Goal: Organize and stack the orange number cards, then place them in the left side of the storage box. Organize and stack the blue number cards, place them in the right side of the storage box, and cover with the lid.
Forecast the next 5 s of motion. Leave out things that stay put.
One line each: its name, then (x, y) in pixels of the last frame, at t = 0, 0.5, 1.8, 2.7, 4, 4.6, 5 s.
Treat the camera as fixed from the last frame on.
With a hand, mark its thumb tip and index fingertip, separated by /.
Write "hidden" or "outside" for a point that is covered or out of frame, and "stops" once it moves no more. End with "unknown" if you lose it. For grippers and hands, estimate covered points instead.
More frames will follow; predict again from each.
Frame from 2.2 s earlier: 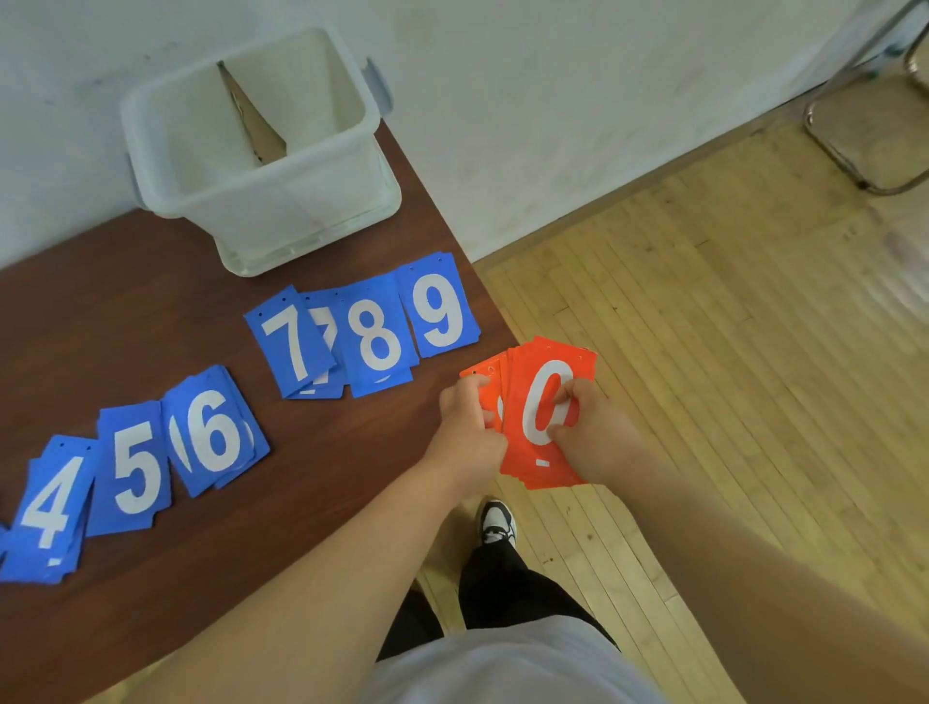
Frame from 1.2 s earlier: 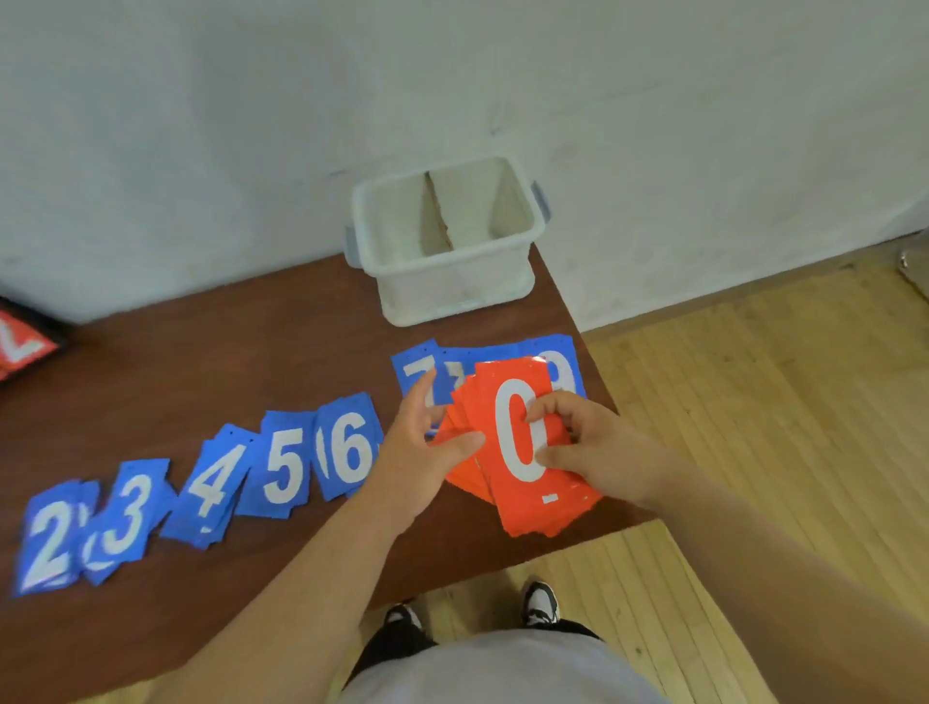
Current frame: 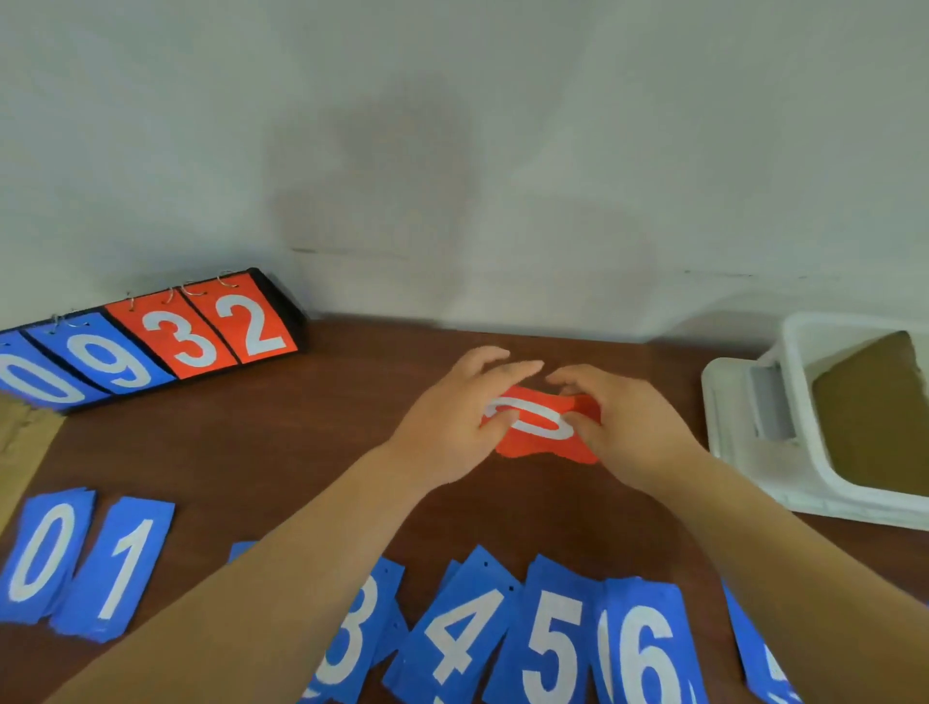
stack of orange number cards: (534, 422) (548, 406) (546, 409) (654, 550) (877, 403) (796, 418) (816, 430)
left hand: (512, 406)/(533, 353) (511, 396)/(527, 358) (516, 407)/(518, 384) (592, 511)/(621, 492) (781, 426)/(785, 384) (794, 424)/(796, 370) (799, 421)/(794, 372)
right hand: (559, 416)/(551, 375) (572, 397)/(563, 369) (566, 414)/(566, 374) (688, 522)/(697, 522) outside/(906, 393) (817, 423)/(822, 402) (851, 423)/(842, 418)

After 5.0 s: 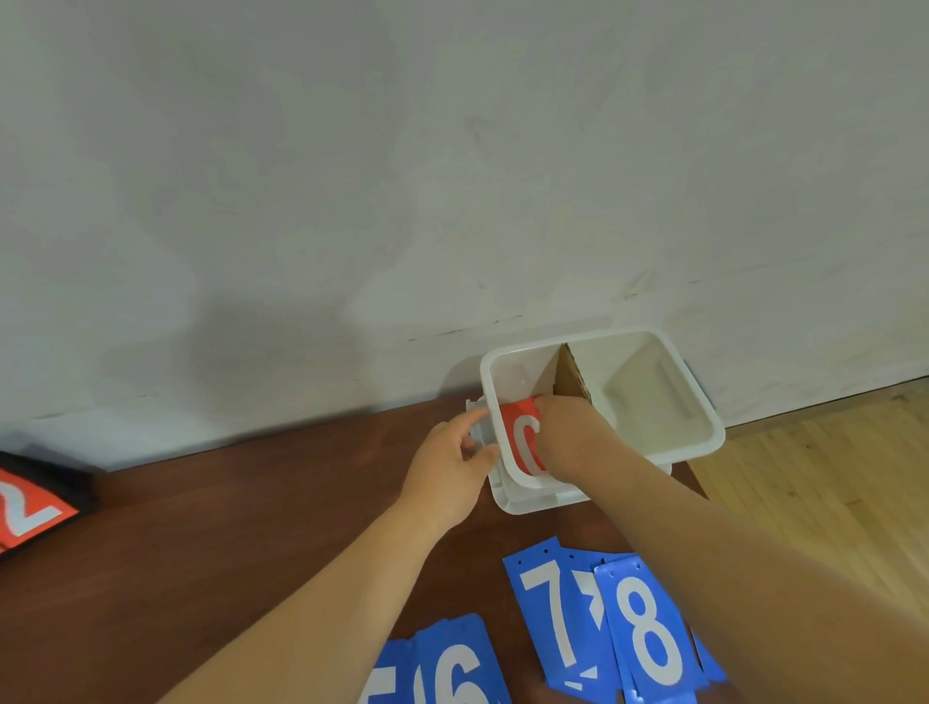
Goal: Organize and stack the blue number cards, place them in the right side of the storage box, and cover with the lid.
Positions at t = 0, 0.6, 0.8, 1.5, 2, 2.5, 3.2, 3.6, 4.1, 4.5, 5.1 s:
left hand: (493, 438)/(486, 400) outside/(123, 665) outside outside outside outside outside outside outside outside outside
right hand: (541, 425)/(543, 422) (309, 664)/(330, 578) outside/(223, 663) outside outside outside outside outside outside outside outside

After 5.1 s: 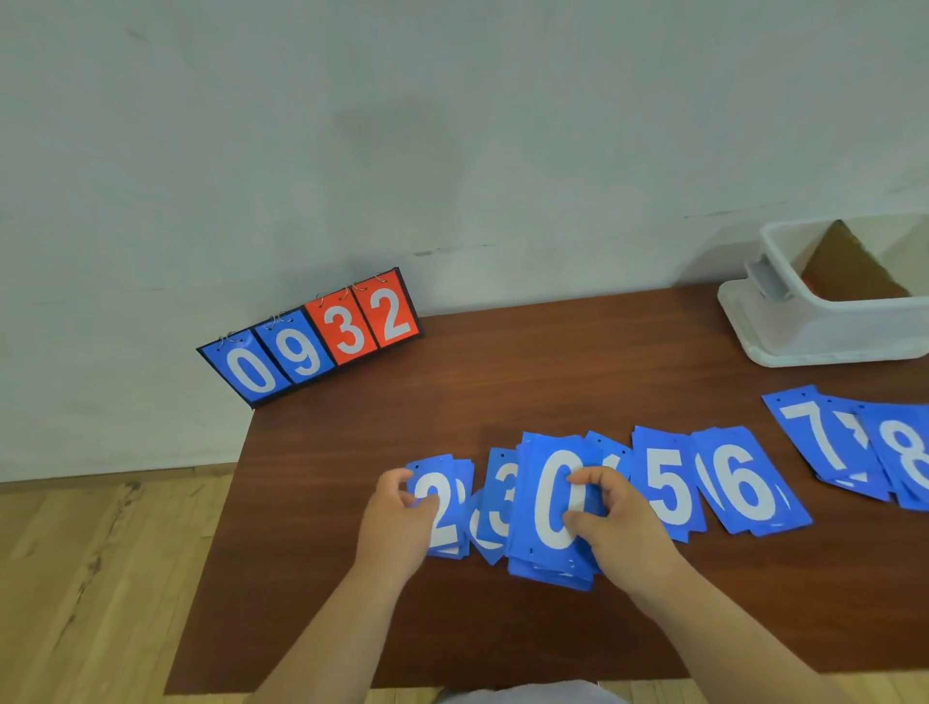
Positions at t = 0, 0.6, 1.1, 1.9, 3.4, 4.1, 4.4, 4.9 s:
blue card stack with 0 on top: (556, 504) (567, 527) (544, 511) (480, 479) (614, 484) (602, 479) (707, 492) (750, 481)
blue number 2 cards: (440, 507) (438, 511) (426, 503) (438, 483) hidden hidden hidden hidden
blue number 3 cards: (501, 502) (501, 502) (501, 502) hidden (507, 492) (559, 469) hidden hidden
blue number 4 cards: (608, 459) (608, 459) (608, 459) (608, 459) (608, 459) (600, 478) (596, 486) (590, 490)
left hand: (431, 491)/(413, 473) (453, 526)/(407, 471) (413, 511)/(413, 465) (417, 501)/(426, 462) (492, 506)/(491, 479) (557, 476)/(567, 460) (585, 493)/(546, 463) (598, 505)/(559, 461)
right hand: (569, 513)/(569, 484) (575, 535)/(578, 509) (549, 514)/(553, 492) (482, 489)/(481, 459) (626, 494)/(618, 466) (609, 494)/(607, 466) (726, 507)/(719, 476) (770, 486)/(760, 460)

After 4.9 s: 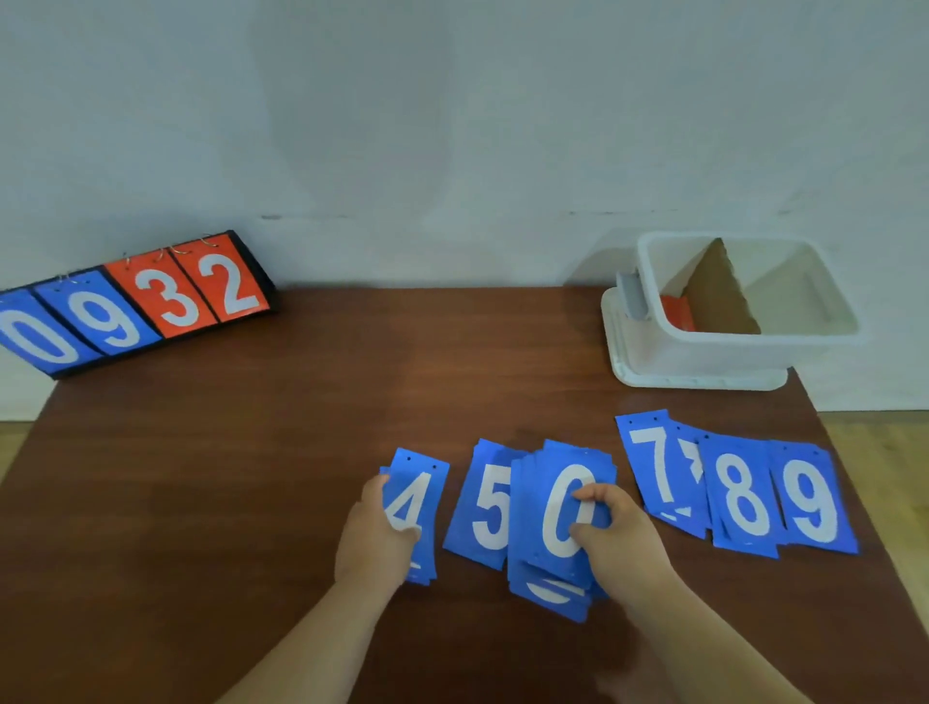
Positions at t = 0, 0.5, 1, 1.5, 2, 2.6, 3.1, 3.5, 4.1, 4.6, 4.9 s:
blue card stack with 0 on top: (566, 514) (501, 476) (497, 477) (637, 511) (636, 500) (586, 499) (716, 524) (750, 500) (755, 500) (740, 517) (725, 515)
blue number 4 cards: (411, 508) (416, 484) hidden hidden hidden hidden hidden hidden hidden hidden hidden
blue number 5 cards: (486, 505) (491, 503) (496, 500) (500, 498) (501, 515) (551, 491) hidden hidden hidden hidden hidden
blue number 6 cards: (564, 496) (564, 496) (564, 496) (564, 496) (564, 496) (570, 502) (575, 506) (578, 506) (605, 532) (598, 512) (591, 508)
left hand: (416, 525)/(387, 472) (420, 493)/(419, 464) (432, 474)/(444, 450) (505, 523)/(466, 463) (489, 535)/(482, 484) (559, 536)/(568, 488) (584, 513)/(517, 472) (595, 527)/(549, 475) (619, 538)/(568, 502) (622, 547)/(583, 488) (590, 535)/(585, 497)
right hand: (580, 523)/(575, 496) (507, 495)/(503, 462) (505, 496)/(506, 461) (654, 527)/(647, 496) (645, 515)/(637, 483) (584, 515)/(582, 484) (729, 540)/(729, 511) (764, 512)/(759, 483) (763, 507)/(759, 480) (747, 522)/(746, 497) (732, 519)/(734, 494)

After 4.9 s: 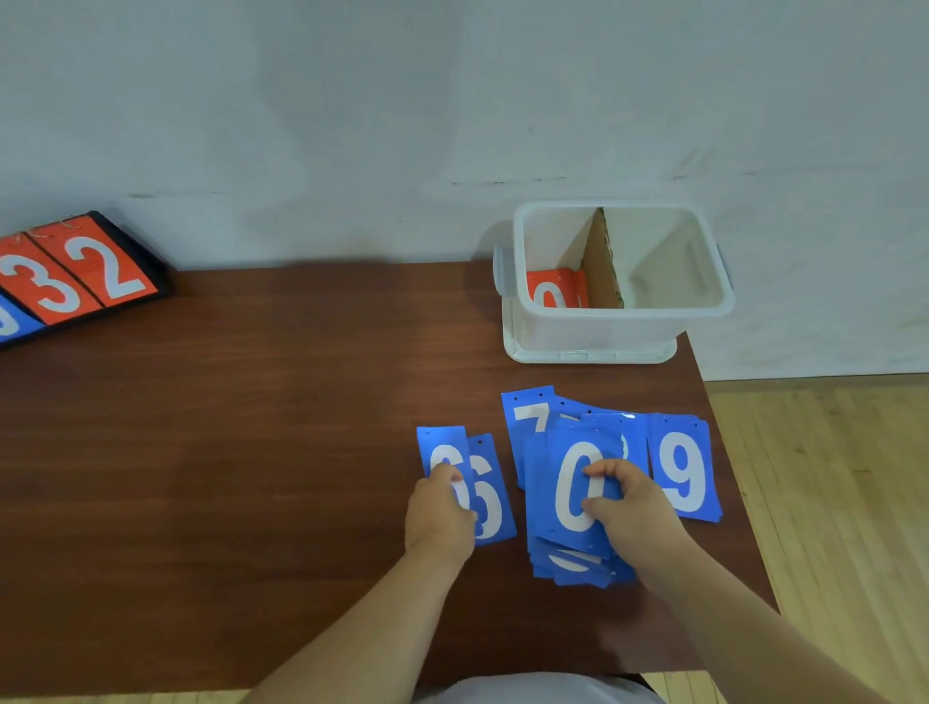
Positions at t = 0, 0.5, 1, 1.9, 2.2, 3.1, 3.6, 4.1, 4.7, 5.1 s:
blue card stack with 0 on top: (578, 489) (548, 474) (568, 470) (627, 444) (700, 447) (665, 444) (541, 436) (654, 475) (786, 472) (753, 458)
blue number 6 cards: (463, 485) (436, 493) (450, 498) hidden hidden hidden hidden hidden hidden hidden
blue number 7 cards: (527, 427) (527, 427) (527, 427) (527, 427) (549, 441) (497, 462) (463, 452) hidden hidden hidden
blue number 8 cards: (627, 437) (627, 437) (627, 437) (627, 437) (627, 437) (627, 437) (627, 437) (625, 453) (622, 472) (606, 466)
left hand: (463, 511)/(461, 475) (440, 505)/(437, 481) (457, 526)/(437, 466) (572, 428)/(579, 410) (560, 439)/(508, 404) (505, 469)/(463, 414) (488, 447)/(485, 425) (577, 445)/(564, 412) (612, 480)/(576, 426) (577, 472)/(570, 429)
right hand: (585, 493)/(587, 469) (553, 478)/(555, 454) (573, 471)/(573, 447) (630, 458)/(629, 429) (701, 458)/(705, 433) (668, 452)/(671, 427) (546, 452)/(544, 422) (655, 493)/(664, 464) (787, 485)/(794, 458) (752, 469)/(760, 442)

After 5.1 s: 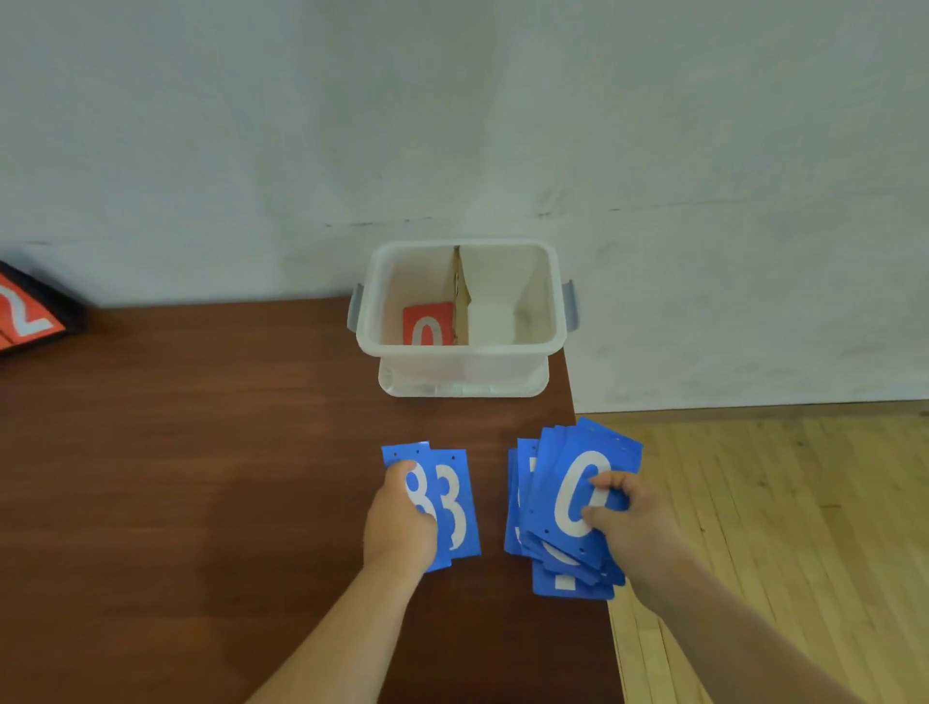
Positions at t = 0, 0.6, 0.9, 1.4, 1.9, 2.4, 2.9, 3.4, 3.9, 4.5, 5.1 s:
blue card stack with 0 on top: (582, 496) (476, 480) (544, 494) (686, 540) (644, 503) (513, 451) (226, 460) (200, 438) (223, 457) (231, 442) (232, 437)
blue number 8 cards: (431, 504) (405, 464) hidden hidden hidden hidden hidden hidden hidden hidden hidden
blue number 9 cards: (517, 498) (517, 498) (528, 498) (543, 498) (557, 481) hidden hidden hidden hidden hidden hidden
left hand: (416, 508)/(416, 464) (442, 478)/(435, 436) (509, 493)/(507, 431) (551, 523)/(519, 452) (585, 500)/(585, 472) (483, 479)/(471, 415) (184, 462)/(117, 394) (174, 442)/(189, 398) (199, 452)/(216, 428) (203, 457)/(218, 425) (200, 450)/(208, 417)
right hand: (582, 509)/(589, 480) (477, 497)/(480, 470) (539, 510)/(554, 488) (688, 554)/(701, 530) (647, 516)/(656, 491) (530, 481)/(559, 422) (266, 468)/(238, 408) (227, 420)/(216, 397) (241, 439)/(230, 420) (252, 439)/(250, 411) (261, 440)/(272, 399)

